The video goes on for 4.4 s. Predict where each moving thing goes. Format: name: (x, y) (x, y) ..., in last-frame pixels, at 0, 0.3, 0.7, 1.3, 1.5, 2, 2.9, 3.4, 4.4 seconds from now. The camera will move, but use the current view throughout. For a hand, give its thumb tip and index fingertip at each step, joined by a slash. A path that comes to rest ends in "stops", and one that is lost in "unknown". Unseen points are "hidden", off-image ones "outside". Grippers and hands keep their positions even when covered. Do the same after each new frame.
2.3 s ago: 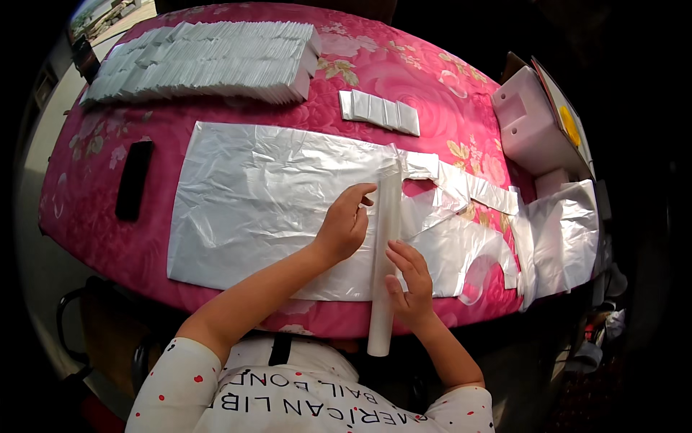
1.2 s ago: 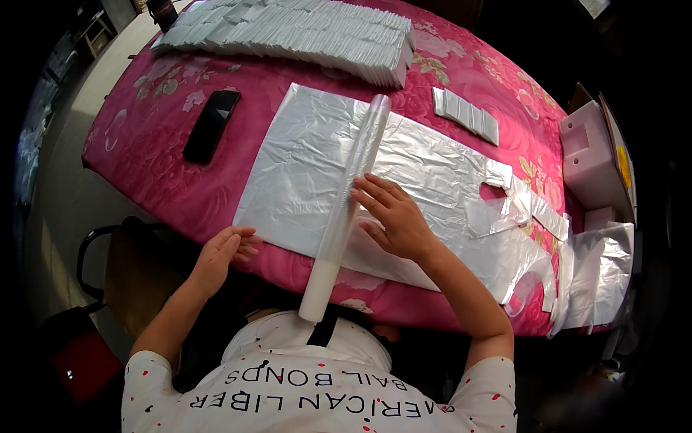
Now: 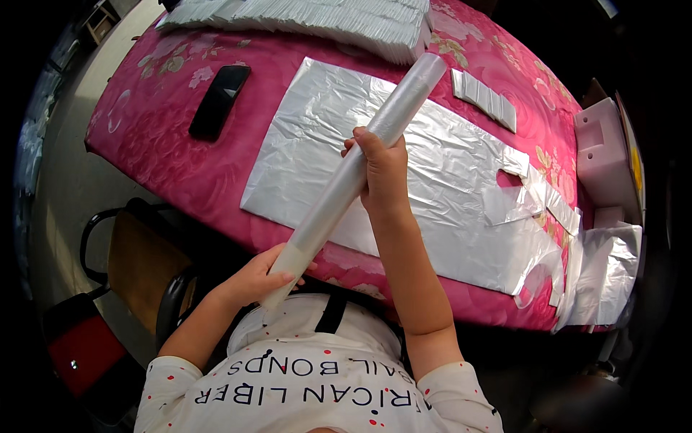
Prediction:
white plastic tube: (337, 197) (331, 205) (312, 254) (310, 257) (301, 282) (370, 241) (396, 219) (440, 221) (413, 147)
translucent white plastic bag: (368, 154) (364, 157) (346, 220) (352, 220) (431, 202) (403, 199) (399, 192) (387, 215) (386, 220)
left hand: (295, 278)/(307, 246) (315, 271)/(306, 235) (260, 291)/(294, 305) (256, 300)/(288, 308) (254, 325)/(270, 317) (322, 243)/(343, 221) (366, 308)/(384, 265) (354, 289)/(384, 265) (343, 291)/(374, 282)
right hand: (358, 130)/(371, 124) (338, 154)/(357, 143) (416, 146)/(412, 143) (420, 163)/(418, 171) (495, 160)/(492, 166) (463, 146)/(461, 151) (405, 240)/(405, 211) (454, 248)/(460, 219) (397, 259)/(376, 237)

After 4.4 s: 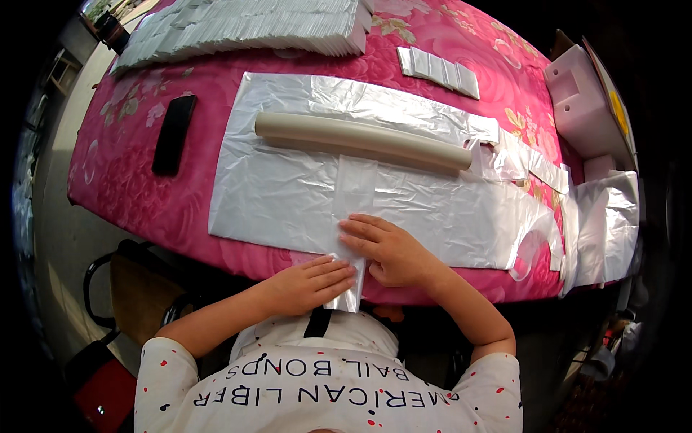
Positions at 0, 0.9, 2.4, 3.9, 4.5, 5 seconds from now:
translucent white plastic bag: (353, 216) (359, 184) (353, 197) (352, 200) (289, 278) (474, 85)
left hand: (325, 295)/(352, 281) (355, 245)/(354, 199) (338, 210)/(326, 174) (296, 284)/(305, 275) (283, 296)/(283, 280) (288, 284)/(291, 266)
right hand: (372, 254)/(344, 237) (366, 203)/(371, 216) (368, 202)/(373, 211) (315, 211)/(320, 172) (314, 269)/(315, 264) (473, 94)/(483, 96)

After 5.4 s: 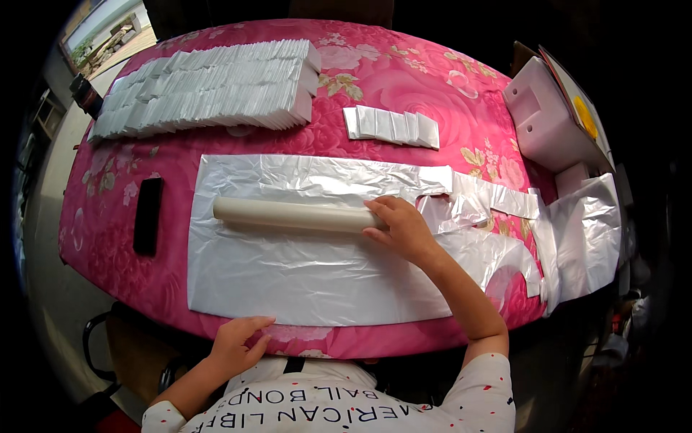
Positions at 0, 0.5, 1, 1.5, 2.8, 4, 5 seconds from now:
white plastic tube: (311, 216) (302, 261) (301, 263) (337, 266) (394, 272) (400, 275) (402, 282)
translucent white plastic bag: (335, 244) (335, 244) (332, 234) (348, 238) (348, 238) (333, 240) (331, 234)
left hand: (267, 339)/(270, 319) (339, 321)/(343, 278) outside outside (407, 303)/(410, 262) (251, 264)/(255, 267) (383, 285)/(385, 249)
right hand: (367, 232)/(368, 203) (413, 268)/(423, 244) (431, 233)/(439, 207) (356, 327)/(368, 289) (478, 257)/(487, 238) (394, 349)/(415, 337) (401, 294)/(407, 296)

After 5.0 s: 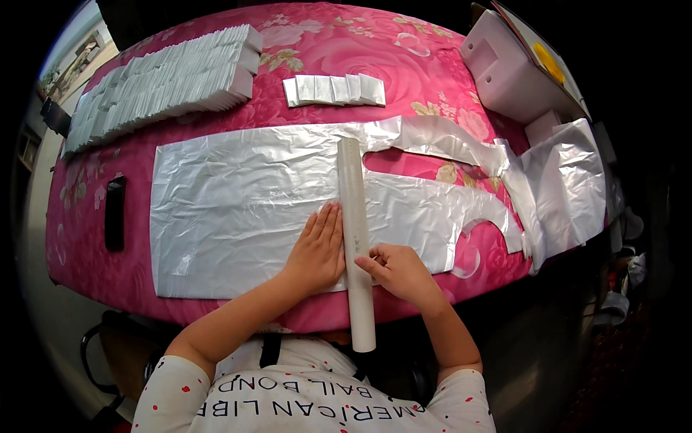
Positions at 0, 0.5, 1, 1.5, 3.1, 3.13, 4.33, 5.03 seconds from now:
white plastic tube: (356, 244) (356, 244) (356, 244) (356, 244) (206, 251) (204, 251) (203, 278) (218, 309)
translucent white plastic bag: (292, 208) (288, 210) (290, 205) (270, 204) (224, 221) (223, 222) (234, 216) (243, 264)
left hand: (343, 251)/(339, 213) (340, 252)/(338, 214) (344, 252)/(341, 213) (350, 248)/(348, 213) (137, 294)/(160, 290) (140, 299)/(161, 295) (205, 330)/(216, 318) (202, 359)/(228, 359)
right hand: (358, 258)/(370, 261) (404, 127)/(397, 121) (531, 107)/(523, 92) (175, 222)/(173, 206) (229, 252)/(210, 222) (225, 252)/(205, 222) (185, 238)/(203, 216) (249, 207)/(254, 209)

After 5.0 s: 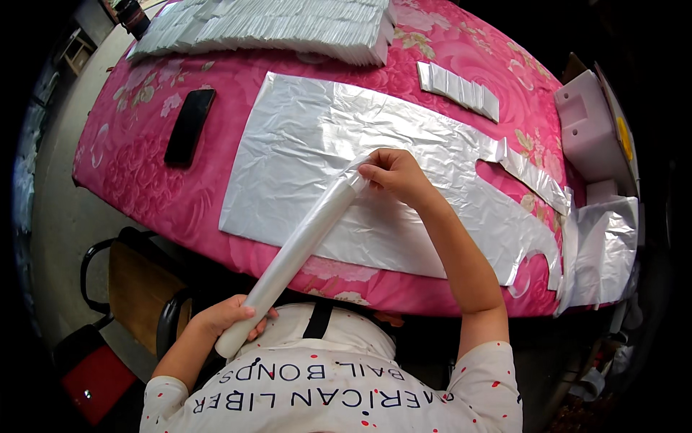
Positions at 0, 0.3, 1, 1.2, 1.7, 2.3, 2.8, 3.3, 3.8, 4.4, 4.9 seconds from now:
white plastic tube: (289, 262) (282, 289) (373, 234) (384, 230) (384, 230) (452, 211) (401, 174) (401, 147) stops
translucent white plastic bag: (316, 222) (398, 191) (386, 203) (391, 197) (380, 200) (378, 213) (373, 216) (375, 219) (375, 223) (382, 192) (383, 194)
left hand: (252, 312)/(274, 316) (258, 329)/(267, 319) (342, 248)/(353, 220) (362, 290)/(383, 258) (364, 317)/(380, 270) (354, 306)/(382, 267) (356, 299)/(382, 282) (342, 299)/(364, 283) (346, 284)/(370, 250) (373, 255)/(377, 206) (369, 244)/(377, 203)
right hand: (363, 168)/(364, 172) (458, 139)/(457, 144) (433, 140)/(433, 143) (429, 140)/(429, 143) (403, 213)/(404, 179) (460, 234)/(467, 207) (409, 189)/(401, 163) (397, 233)/(373, 213) (385, 260)/(373, 241) (388, 215)/(389, 223) (391, 223)/(396, 192)

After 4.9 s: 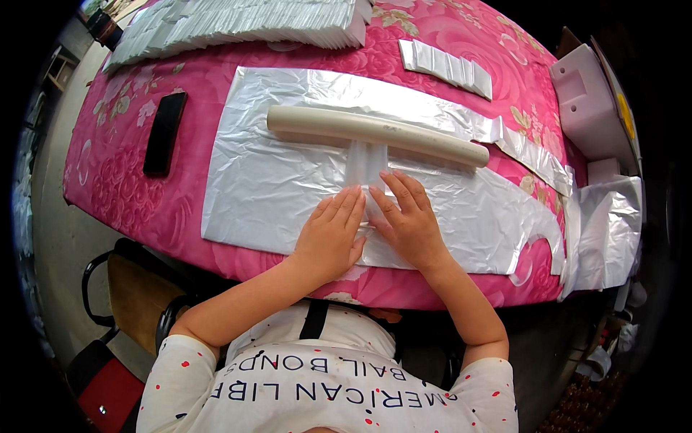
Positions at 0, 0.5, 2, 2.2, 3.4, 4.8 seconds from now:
white plastic tube: (381, 131) (381, 131) (381, 131) (381, 131) (381, 131) (418, 208)
translucent white plastic bag: (367, 184) (364, 204) (358, 197) (355, 199) (386, 170) (494, 87)
left hand: (357, 238)/(361, 195) (341, 246)/(362, 225) (382, 237)/(359, 169) (373, 232)/(349, 166) (277, 292)/(281, 280) (411, 263)/(426, 212)
right hand: (378, 215)/(380, 182) (384, 224)/(370, 213) (374, 217)/(391, 217) (390, 225)/(404, 220) (406, 174)/(405, 169) (489, 229)/(505, 209)

